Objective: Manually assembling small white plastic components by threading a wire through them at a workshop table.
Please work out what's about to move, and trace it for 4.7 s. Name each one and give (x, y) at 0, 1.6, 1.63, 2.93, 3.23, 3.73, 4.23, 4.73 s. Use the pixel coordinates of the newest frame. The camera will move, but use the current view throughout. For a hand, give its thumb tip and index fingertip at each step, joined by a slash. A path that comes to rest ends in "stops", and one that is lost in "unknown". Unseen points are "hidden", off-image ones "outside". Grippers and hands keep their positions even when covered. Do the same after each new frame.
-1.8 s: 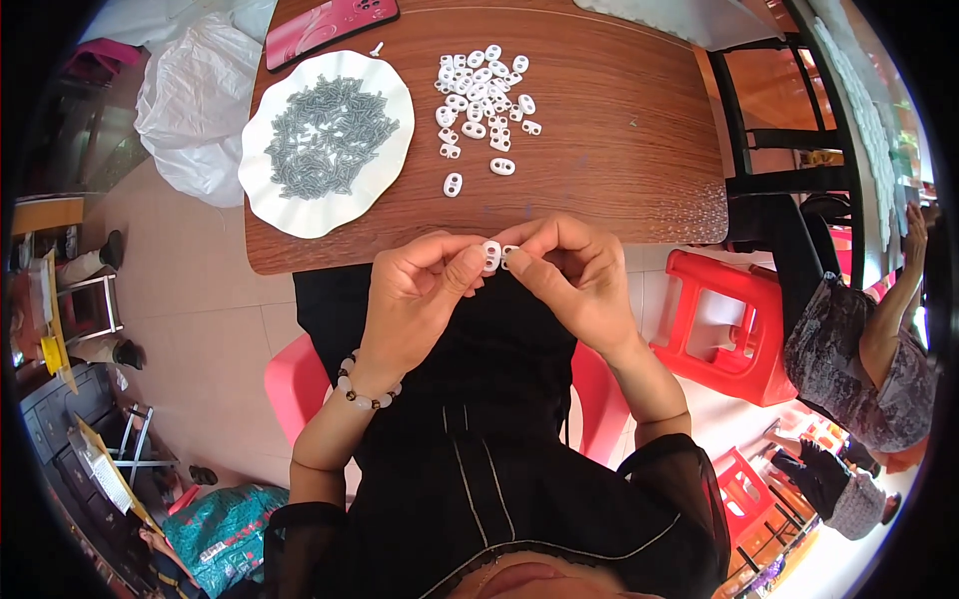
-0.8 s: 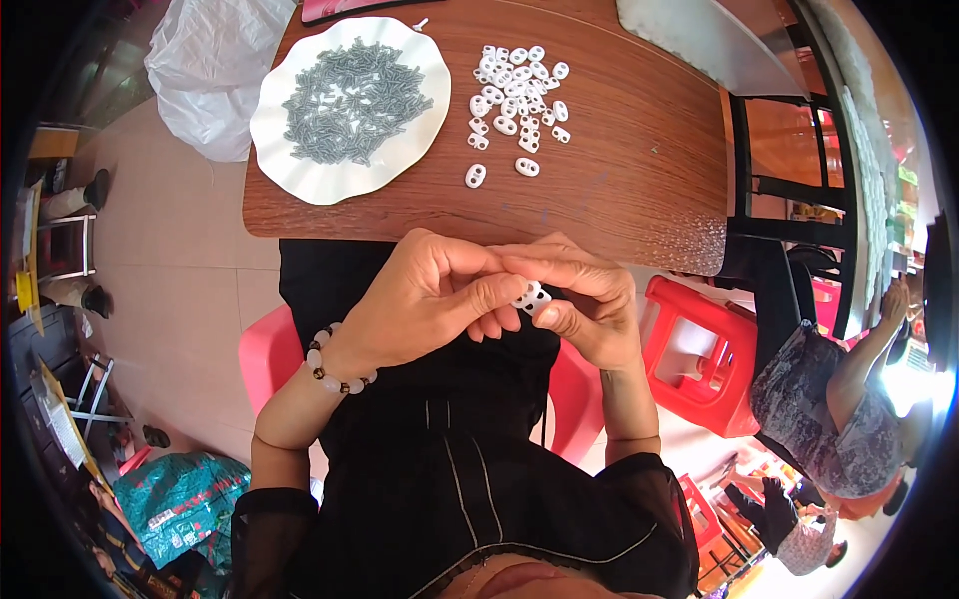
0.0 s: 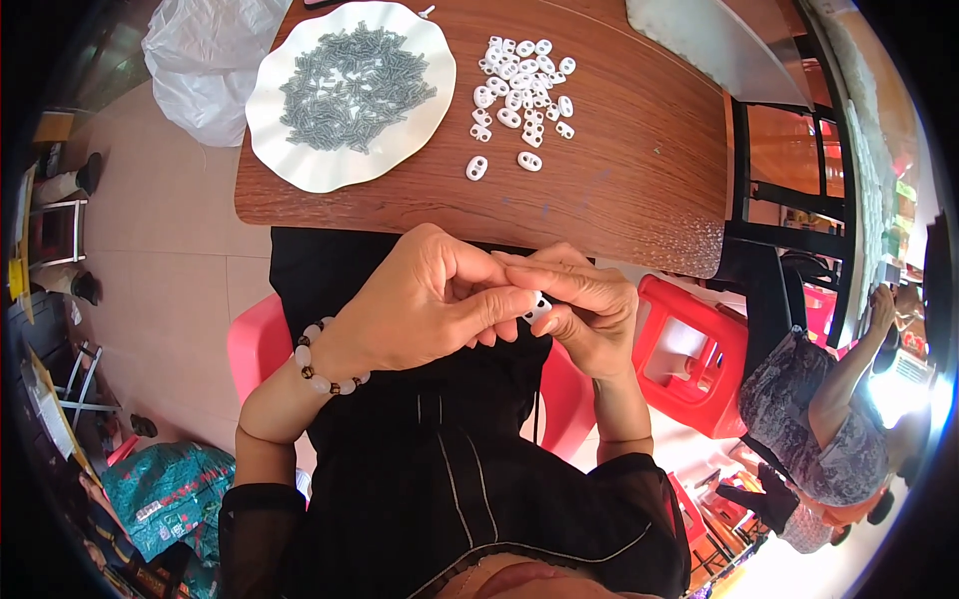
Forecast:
white oval cord-lock shell: (535, 307) (541, 263) (541, 265) (504, 237) (539, 211) (729, 87) hidden hidden
small white cord-lock insert: (544, 310) (551, 268) (551, 270) hidden hidden hidden hidden hidden
left hand: (527, 298)/(523, 315) (535, 248)/(539, 277) (534, 249)/(538, 277) (484, 220)/(494, 235) (469, 217)/(485, 224) (459, 244)/(478, 253) (451, 259)/(471, 270) (467, 262)/(483, 277)
right hand: (530, 330)/(515, 270) (561, 282)/(529, 229) (561, 282)/(528, 229) (516, 269)/(495, 229) (543, 235)/(517, 207) (744, 94)/(720, 75) (762, 20)/(760, 14) (564, 144)/(565, 132)

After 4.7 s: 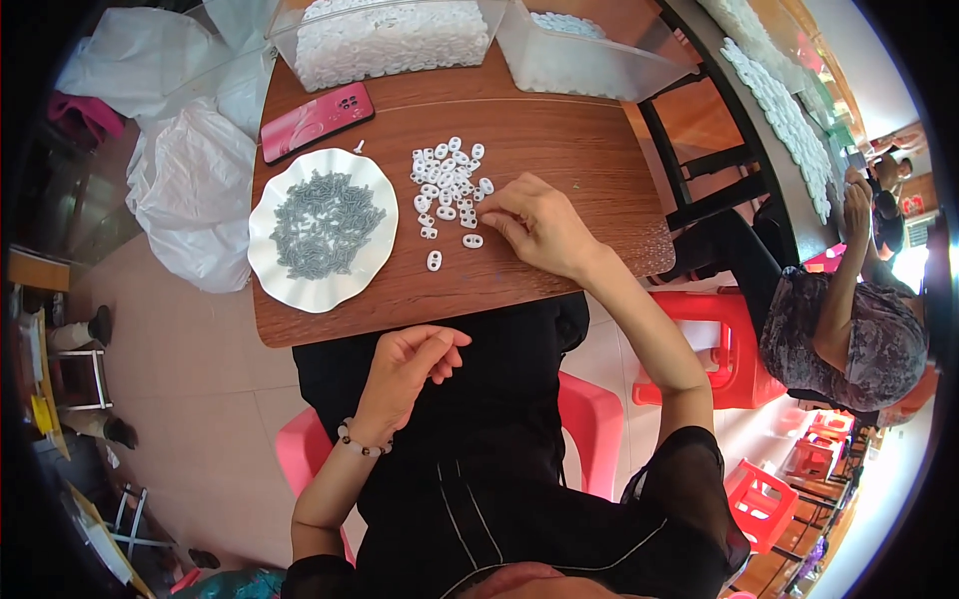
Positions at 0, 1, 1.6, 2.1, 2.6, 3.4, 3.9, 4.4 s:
small white cord-lock insert: (429, 232) hidden hidden hidden hidden (473, 294) (485, 303) (480, 306)
left hand: (448, 334)/(466, 342) (447, 327)/(465, 336) (338, 254)/(335, 245) (344, 252)/(337, 254) (340, 252)/(333, 255) (450, 298)/(448, 304) (467, 304)/(461, 307) (467, 304)/(460, 308)
right hand: (493, 217)/(491, 208) (440, 234)/(436, 220) (494, 262)/(489, 262) (484, 278)/(478, 275) (473, 290)/(469, 284) (482, 293)/(479, 289) (491, 303)/(491, 303) (487, 306)/(489, 304)

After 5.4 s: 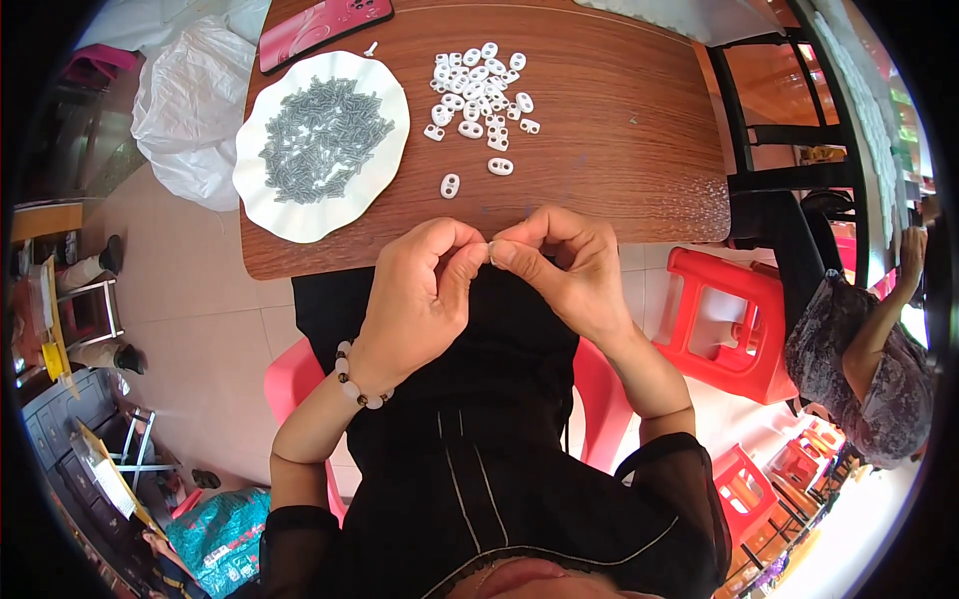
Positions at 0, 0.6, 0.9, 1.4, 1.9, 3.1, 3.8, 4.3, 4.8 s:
small white cord-lock insert: (493, 253) (511, 234) (551, 221) (567, 216) (555, 217) (527, 247) (524, 248) (516, 248) (527, 277)
small metal spring: hidden (497, 232) (537, 217) (554, 212) (542, 211) (515, 243) (512, 240) (510, 245) hidden
white oval cord-lock shell: (501, 166) (501, 166) (501, 166) (503, 183) (505, 203) (494, 233) (493, 234) (496, 240) (515, 273)
left hand: (480, 248)/(477, 253) (456, 221)/(471, 232) (481, 200)/(483, 171) (500, 166)/(493, 157) (488, 189)/(504, 206) (478, 234)/(494, 217) (483, 238)/(494, 218) (487, 242)/(495, 221) (499, 275)/(510, 258)
right hand: (501, 253)/(503, 250) (520, 230)/(520, 230) (562, 217)/(561, 216) (578, 210)/(576, 209) (567, 207)/(560, 209) (541, 237)/(542, 243) (538, 236)/(538, 245) (530, 239)/(531, 246) (529, 276)/(517, 236)

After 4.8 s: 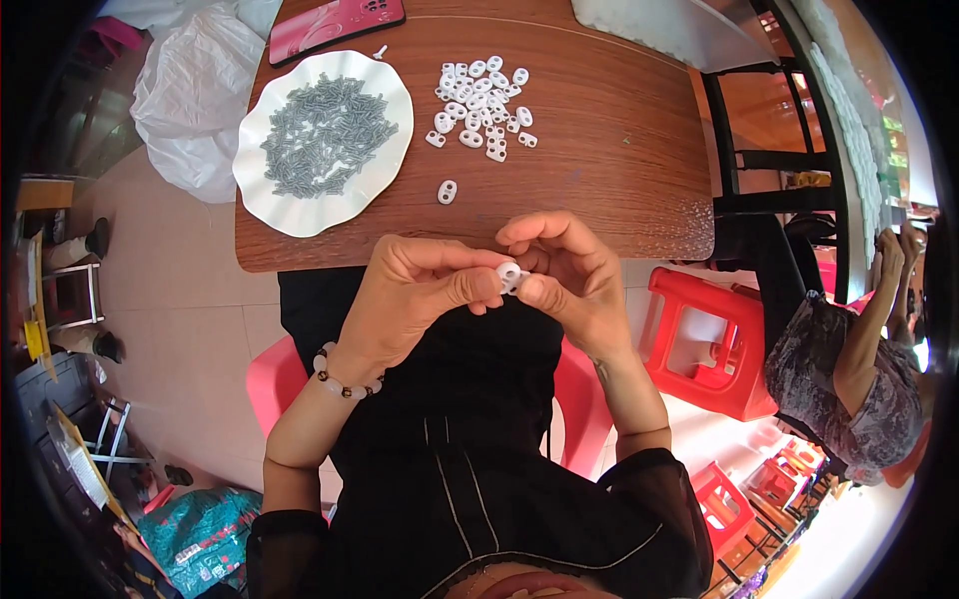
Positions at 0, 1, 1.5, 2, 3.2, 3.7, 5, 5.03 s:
small white cord-lock insert: (520, 282) (530, 301) (529, 308) hidden (526, 252) hidden hidden hidden
white oval cord-lock shell: (508, 277) (518, 296) (520, 306) (518, 306) (517, 250) (505, 213) hidden hidden
left hand: (493, 278)/(503, 263) (508, 296)/(514, 293) (512, 303)/(517, 300) (510, 301)/(518, 292) (499, 247)/(514, 239) (479, 222)/(498, 221) (449, 255)/(468, 264) (449, 256)/(467, 264)
right hand: (523, 281)/(512, 242) (531, 319)/(488, 260) (520, 333)/(490, 275) (515, 329)/(491, 279) (548, 250)/(498, 209) (515, 222)/(510, 185) (536, 144)/(538, 130) (535, 143)/(537, 130)

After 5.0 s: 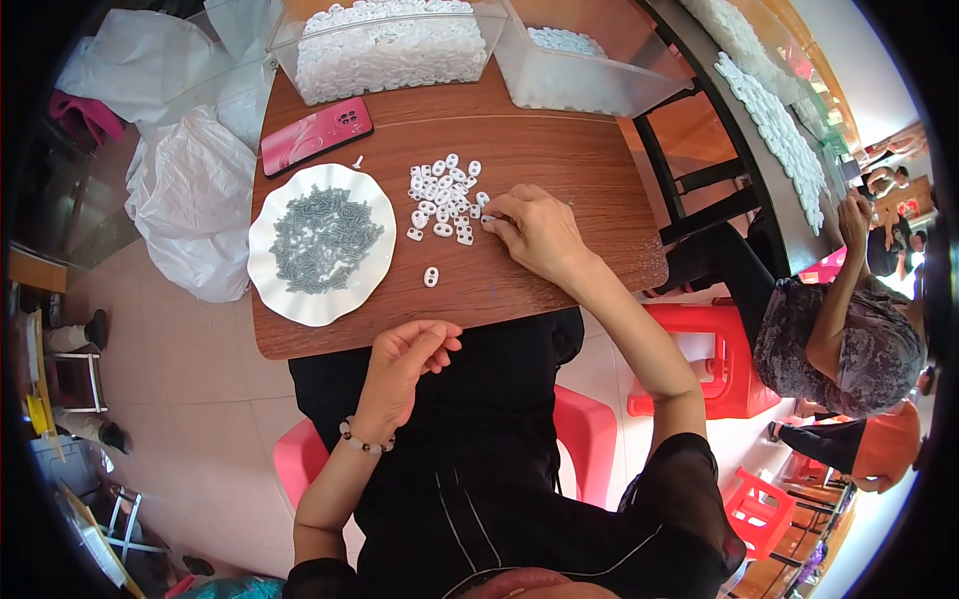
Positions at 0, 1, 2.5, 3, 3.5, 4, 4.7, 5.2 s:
small white cord-lock insert: (487, 222) (509, 251) (475, 289) (382, 277) (469, 300) (492, 306) stops
small metal spring: hidden hidden hidden hidden (461, 296) (483, 303) (478, 310) (476, 305)
left hand: (440, 328)/(456, 333) (330, 267)/(329, 257) (349, 257)/(351, 260) (336, 262)/(347, 256) (444, 289)/(456, 295) (471, 297)/(479, 305) (471, 304)/(476, 304) (465, 305)/(477, 307)
right hand: (495, 223)/(495, 211) (518, 247)/(523, 246) (482, 286)/(480, 285) (387, 270)/(378, 259) (477, 301)/(472, 293) (500, 308)/(498, 304) (493, 313)/(491, 310) (492, 310)/(490, 306)

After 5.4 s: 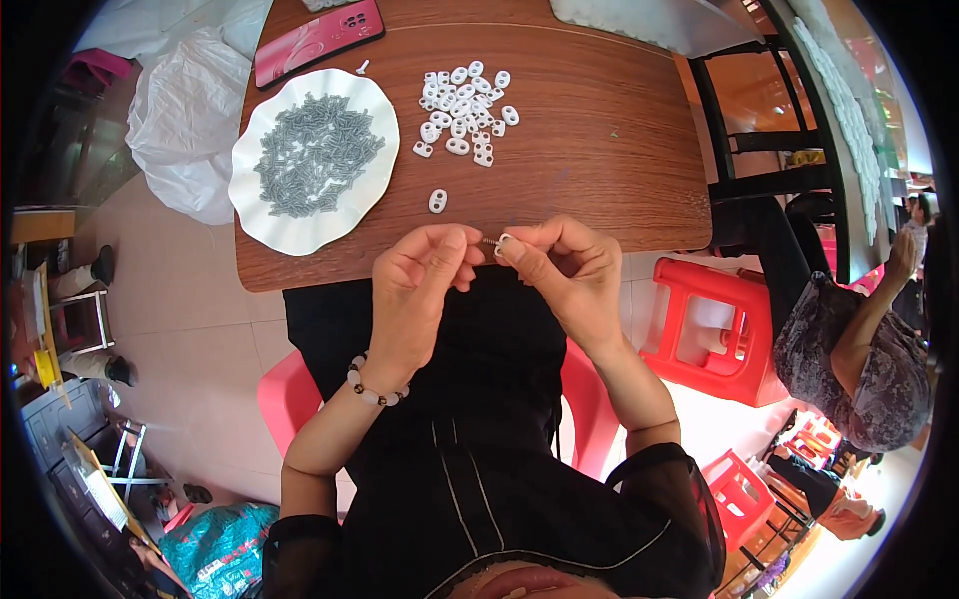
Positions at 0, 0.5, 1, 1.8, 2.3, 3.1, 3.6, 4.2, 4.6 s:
small white cord-lock insert: (502, 246) (504, 259) (498, 268) (501, 259) (532, 249) (539, 248) (518, 249) (504, 261) (505, 260)
small metal spring: (490, 241) (491, 254) (488, 265) (487, 255) (518, 244) (526, 242) (506, 241) (488, 255) (492, 255)
white oval cord-lock shell: (437, 201) (437, 201) (437, 201) (437, 201) (435, 202) (492, 250) (470, 272) stops
left hand: (459, 238)/(478, 241) (462, 247)/(474, 245) (475, 264)/(483, 262) (471, 254)/(481, 252) (442, 209)/(430, 192) (480, 240)/(492, 247) (461, 263)/(469, 268) (463, 273)/(469, 259) (455, 263)/(470, 252)
right hand: (511, 246)/(509, 241) (515, 254)/(510, 248) (510, 262)/(506, 259) (514, 256)/(508, 253) (547, 245)/(539, 237) (553, 243)/(544, 238) (531, 245)/(522, 248) (514, 260)/(505, 260) (519, 261)/(509, 261)

